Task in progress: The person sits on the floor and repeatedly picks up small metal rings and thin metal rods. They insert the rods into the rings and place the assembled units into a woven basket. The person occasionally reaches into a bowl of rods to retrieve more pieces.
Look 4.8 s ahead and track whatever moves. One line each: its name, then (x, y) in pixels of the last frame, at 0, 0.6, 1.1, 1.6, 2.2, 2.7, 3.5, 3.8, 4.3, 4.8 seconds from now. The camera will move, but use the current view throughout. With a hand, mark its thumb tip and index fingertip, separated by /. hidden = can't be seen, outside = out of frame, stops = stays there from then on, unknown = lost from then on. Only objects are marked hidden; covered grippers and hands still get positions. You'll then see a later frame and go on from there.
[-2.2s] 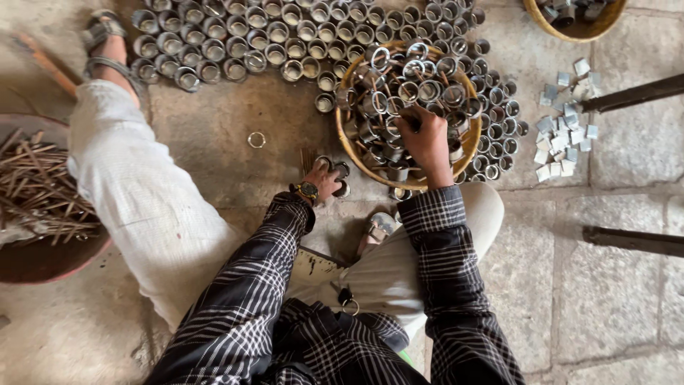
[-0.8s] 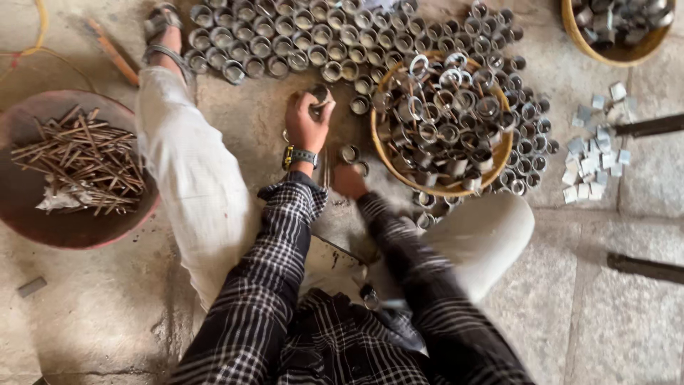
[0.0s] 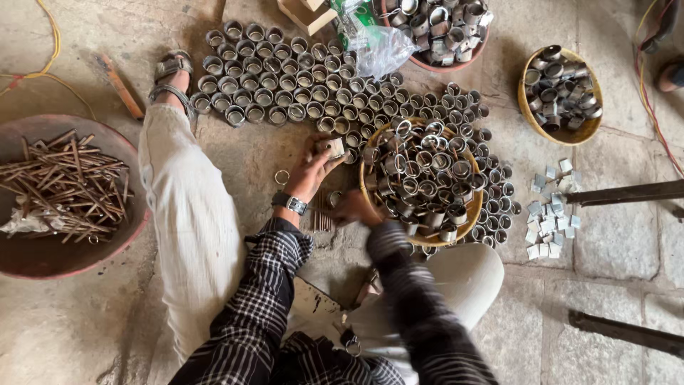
short metal cylinder ring: (331, 149) (341, 145) (346, 144) (364, 152) (372, 161) (385, 178) (487, 179) hidden hidden hidden
left hand: (327, 151)/(326, 135) (344, 156)/(336, 150) (354, 161)/(346, 148) (368, 171)/(362, 161) (377, 180)/(373, 170) (378, 195)/(387, 177) (344, 172)/(337, 157) (339, 196)/(333, 185) (342, 204)/(339, 188) (332, 204)/(337, 199)
right hand: (331, 226)/(326, 218) (396, 194)/(389, 189) (395, 200)/(394, 192) (396, 196)/(396, 187) (398, 190)/(390, 185) (394, 182)/(393, 178) (471, 182)/(479, 191) (475, 185)/(485, 192) (465, 185)/(475, 192) (344, 247)/(353, 251)

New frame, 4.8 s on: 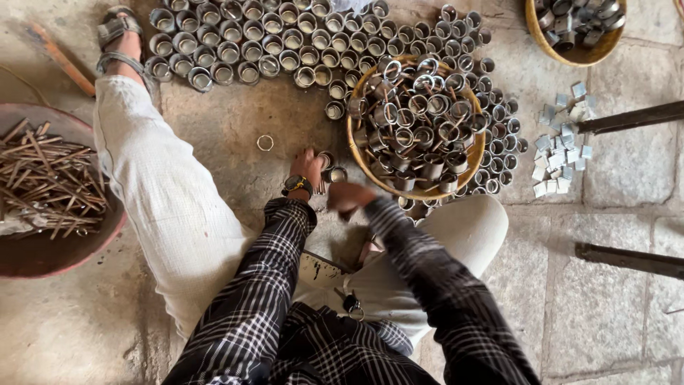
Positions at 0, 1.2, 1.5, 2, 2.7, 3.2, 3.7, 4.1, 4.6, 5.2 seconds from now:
short metal cylinder ring: (324, 160) (302, 111) (307, 105) (328, 115) (351, 125) (354, 149) (368, 155) (376, 159) stops
short metal cylinder ring: (337, 174) (337, 174) (337, 174) (337, 174) (337, 174) (337, 174) (337, 174) (337, 174) (346, 179) (332, 133)
thin copper-colored rod: hidden (333, 142) (344, 142) (350, 144) (350, 128) (350, 143) hidden hidden hidden hidden
left hand: (316, 166)/(321, 160) (300, 116)/(295, 112) (314, 119)/(301, 109) (337, 131)/(326, 117) (347, 146)/(347, 132) (359, 164)/(352, 156) (370, 167)/(366, 150) (313, 140)/(304, 133) (341, 176)/(342, 166) (338, 138)/(331, 135)
right hand: (331, 210)/(341, 213) (347, 157)/(344, 150) (368, 170)/(363, 157) (368, 161)/(363, 150) (361, 153)/(363, 145) (472, 120)/(469, 119) (451, 116)/(450, 113) (361, 193)/(355, 189) (354, 220)/(357, 220) (327, 203)/(341, 197)

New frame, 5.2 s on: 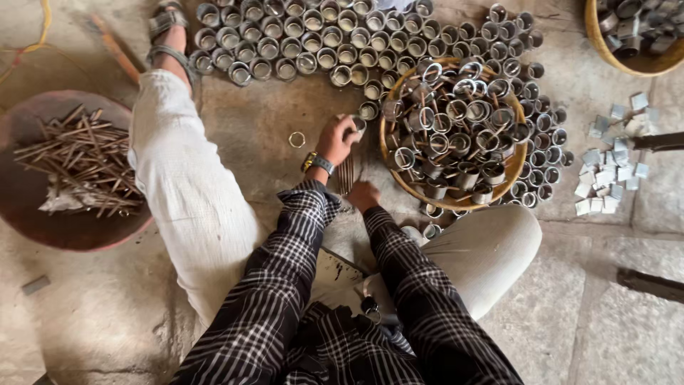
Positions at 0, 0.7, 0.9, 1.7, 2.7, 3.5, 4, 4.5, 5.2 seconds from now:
short metal cylinder ring: (354, 127) (337, 130) (336, 125) (342, 122) (377, 145) hidden hidden hidden hidden
short metal cylinder ring: (369, 110) (369, 110) (369, 110) (369, 110) (369, 110) (369, 110) (369, 110) (350, 115) (333, 127)
thin copper-colored rod: hidden hidden (337, 162) (366, 156) (376, 141) hidden hidden hidden hidden
left hand: (359, 133)/(353, 130) (327, 127)/(331, 131) (334, 131)/(329, 125) (344, 138)/(338, 125) (371, 163)/(375, 152) (334, 134)/(323, 113) (349, 141)/(350, 124) (344, 116)/(340, 116) (339, 130)/(325, 127)
right hand: (341, 197)/(357, 192) (347, 167)/(352, 177) (346, 172)/(359, 167) (382, 173)/(379, 170) (392, 156)/(391, 159) (425, 162)/(434, 161) (413, 157)/(414, 157) (318, 204)/(325, 199) (340, 188)/(347, 188)

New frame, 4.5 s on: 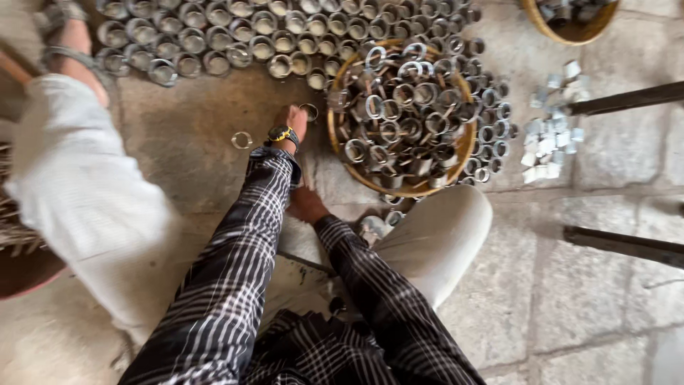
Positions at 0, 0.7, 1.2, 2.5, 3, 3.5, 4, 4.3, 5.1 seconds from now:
short metal cylinder ring: (308, 112) (281, 135) (265, 140) (318, 161) (315, 158) (326, 139) (354, 137) (357, 137) (357, 122)
thin copper-colored rod: hidden hidden (307, 161) (316, 155) (308, 140) (326, 130) (351, 124) (357, 126) hidden
left hand: (303, 111)/(300, 112) (293, 134)/(278, 131) (272, 136)/(269, 134) (318, 172)/(312, 160) (321, 169)/(312, 161) (332, 153)/(323, 145) (356, 154)/(353, 141) (356, 151)/(356, 124) (352, 135)/(355, 122)
right hand: (284, 207)/(292, 200) (307, 187)/(315, 187) (318, 177)/(319, 173) (334, 184)/(336, 175) (391, 154)/(381, 148) (449, 149)/(445, 141) (447, 142)/(445, 136) (446, 142)/(444, 137) (428, 140)/(428, 135)

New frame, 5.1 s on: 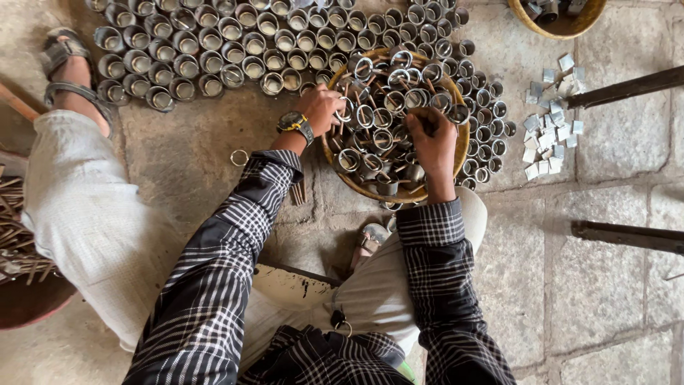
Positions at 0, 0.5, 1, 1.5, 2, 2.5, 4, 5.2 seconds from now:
short metal cylinder ring: (273, 82) (270, 82) (271, 115) (276, 140) (280, 151) (289, 151) (287, 153) (279, 146)
left hand: (339, 123)/(341, 110) (270, 111)/(268, 87) (272, 124)/(270, 115) (288, 150)/(274, 145) (292, 165)/(273, 154) (293, 159)/(283, 148) (298, 171)/(287, 152) (289, 167)/(276, 153)
right hand: (411, 117)/(410, 113) (339, 184)/(331, 182) (290, 199)/(299, 193) (286, 192)/(299, 186) (280, 192)/(292, 194) (332, 194)/(328, 185) (338, 196)/(335, 183) (327, 187)/(325, 180)

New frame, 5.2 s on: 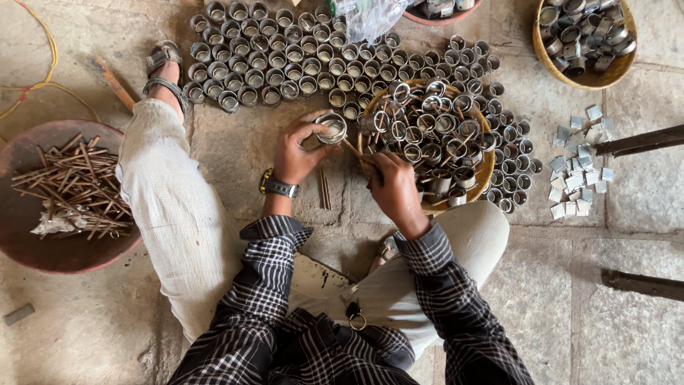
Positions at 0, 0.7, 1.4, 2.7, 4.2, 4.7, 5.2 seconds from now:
short metal cylinder ring: (330, 128) (335, 131) (353, 142) (343, 138) (351, 135) stops
thin copper-colored rod: (354, 150) (352, 152) (359, 150) (343, 143) (354, 141) (353, 142) (353, 134)
left hand: (337, 147)/(327, 133) (344, 149)/(337, 123) (357, 155)/(345, 123) (326, 121)/(330, 113) (313, 130)/(310, 130) (346, 125)/(341, 118) (347, 137)/(345, 140)
right hand: (368, 163)/(366, 158) (364, 167)/(360, 163) (371, 158)/(367, 166) (352, 162)/(345, 171) (364, 156)/(360, 168) (362, 157)/(358, 166) (368, 154)/(362, 161)

